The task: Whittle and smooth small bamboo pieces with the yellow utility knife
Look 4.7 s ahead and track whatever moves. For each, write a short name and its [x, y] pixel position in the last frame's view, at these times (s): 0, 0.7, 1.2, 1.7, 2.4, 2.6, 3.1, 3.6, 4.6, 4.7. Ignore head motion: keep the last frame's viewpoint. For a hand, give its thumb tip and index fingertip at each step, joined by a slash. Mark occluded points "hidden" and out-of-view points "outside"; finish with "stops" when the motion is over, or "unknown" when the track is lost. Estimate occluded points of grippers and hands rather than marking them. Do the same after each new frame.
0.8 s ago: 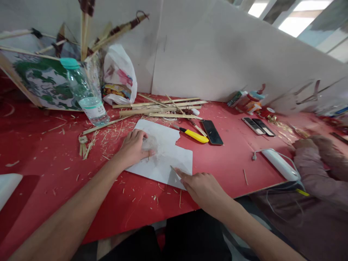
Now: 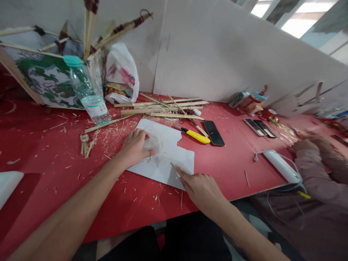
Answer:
small pointed bamboo strip: [177, 170] [170, 159] [170, 159] [178, 157] [179, 156] [184, 166] [178, 161] [182, 171] [178, 176] [172, 172]
right hand: [186, 179]/[176, 165] [177, 169]/[170, 156] [177, 170]/[171, 156] [185, 165]/[178, 151] [191, 164]/[180, 151] [198, 174]/[182, 160] [197, 174]/[178, 159] [200, 180]/[180, 164] [196, 183]/[174, 170] [195, 182]/[174, 169]

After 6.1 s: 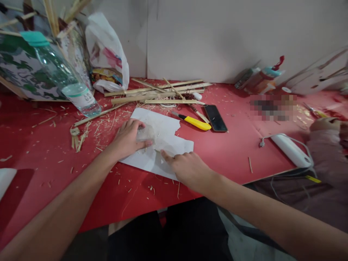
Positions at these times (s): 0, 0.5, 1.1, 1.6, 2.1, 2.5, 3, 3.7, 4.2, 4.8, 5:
small pointed bamboo strip: [161, 152] [173, 160] [165, 143] [177, 140] [184, 158] [171, 138] [171, 143] [171, 145] [167, 142] [167, 148] [175, 158]
right hand: [189, 167]/[170, 153] [192, 169]/[172, 153] [183, 153]/[167, 140] [192, 151]/[177, 137] [207, 178]/[188, 155] [188, 151]/[175, 135] [192, 157]/[175, 140] [188, 160]/[173, 142] [189, 157]/[174, 141] [189, 164]/[171, 147] [194, 169]/[173, 151]

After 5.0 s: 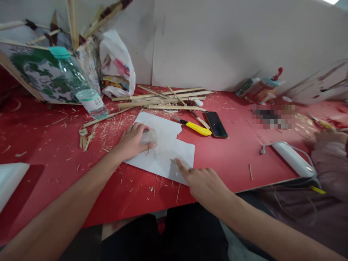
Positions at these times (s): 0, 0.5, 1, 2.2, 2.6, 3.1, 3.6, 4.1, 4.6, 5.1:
small pointed bamboo strip: [174, 161] [175, 160] [183, 132] [161, 136] [162, 136] [160, 137] [158, 138] [158, 138] [152, 138] [150, 152]
left hand: [154, 143]/[149, 131] [154, 144]/[149, 131] [152, 130]/[150, 128] [147, 126]/[145, 127] [147, 126]/[145, 124] [144, 125]/[145, 126] [143, 124]/[148, 128] [142, 122]/[142, 125] [137, 124]/[139, 122] [139, 132]/[142, 129]
right hand: [192, 172]/[172, 154] [189, 171]/[172, 158] [180, 126]/[168, 119] [165, 135]/[154, 138] [161, 140]/[156, 138] [163, 136]/[155, 140] [162, 136]/[154, 140] [162, 137]/[152, 136] [165, 146]/[153, 138] [167, 159]/[152, 149]

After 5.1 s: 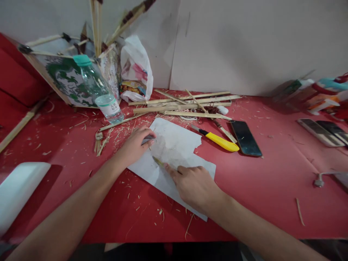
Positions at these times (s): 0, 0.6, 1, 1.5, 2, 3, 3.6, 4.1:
small pointed bamboo strip: [162, 165] [158, 165] [174, 170] [170, 166] [162, 157] [158, 157] [158, 156] [160, 161]
white sandpaper sheet with torn corner: [174, 163] [172, 155] [176, 155] [180, 155] stops
left hand: [151, 140]/[155, 138] [154, 141]/[157, 138] [152, 138]/[152, 142] [153, 159]/[160, 147] [152, 158]/[157, 137] stops
right hand: [181, 177]/[164, 162] [181, 176]/[164, 166] [193, 181]/[178, 170] [190, 180]/[175, 166] [180, 177]/[167, 159] [175, 170]/[161, 155] [173, 175]/[161, 157] [173, 177]/[162, 158]

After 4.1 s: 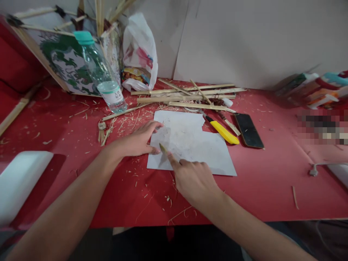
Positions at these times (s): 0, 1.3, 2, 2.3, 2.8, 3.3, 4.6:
small pointed bamboo strip: [165, 152] [166, 156] [172, 163] [190, 136] [182, 135] [183, 137] [179, 137]
left hand: [159, 150]/[163, 127] [160, 152]/[165, 128] [161, 153]/[164, 129] [160, 152]/[165, 129] [167, 123]/[169, 127] [159, 118]/[161, 122] [158, 116]/[159, 124]
right hand: [180, 166]/[167, 149] [181, 168]/[168, 150] [189, 177]/[174, 161] [195, 132]/[180, 130] [190, 137]/[177, 133] [189, 138]/[178, 135] [185, 140]/[173, 133]

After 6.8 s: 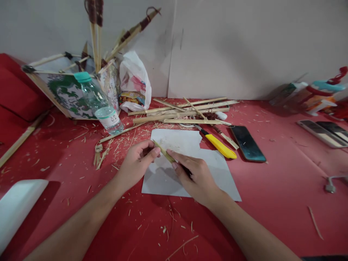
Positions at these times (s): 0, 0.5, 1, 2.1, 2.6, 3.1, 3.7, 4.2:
small pointed bamboo strip: [169, 157] [167, 161] [167, 173] [160, 157] [167, 175] [164, 170] [186, 160] [180, 161]
left hand: [161, 148]/[157, 156] [149, 144]/[149, 140] [161, 171]/[157, 146] [160, 169]/[156, 147] [159, 168]/[156, 147] [160, 167]/[155, 146] [162, 150]/[163, 145] [151, 143]/[152, 149]
right hand: [175, 165]/[166, 151] [177, 169]/[166, 159] [180, 183]/[169, 167] [179, 181]/[170, 166] [179, 186]/[168, 167] [180, 194]/[167, 176] [188, 157]/[173, 156] [191, 162]/[175, 160]

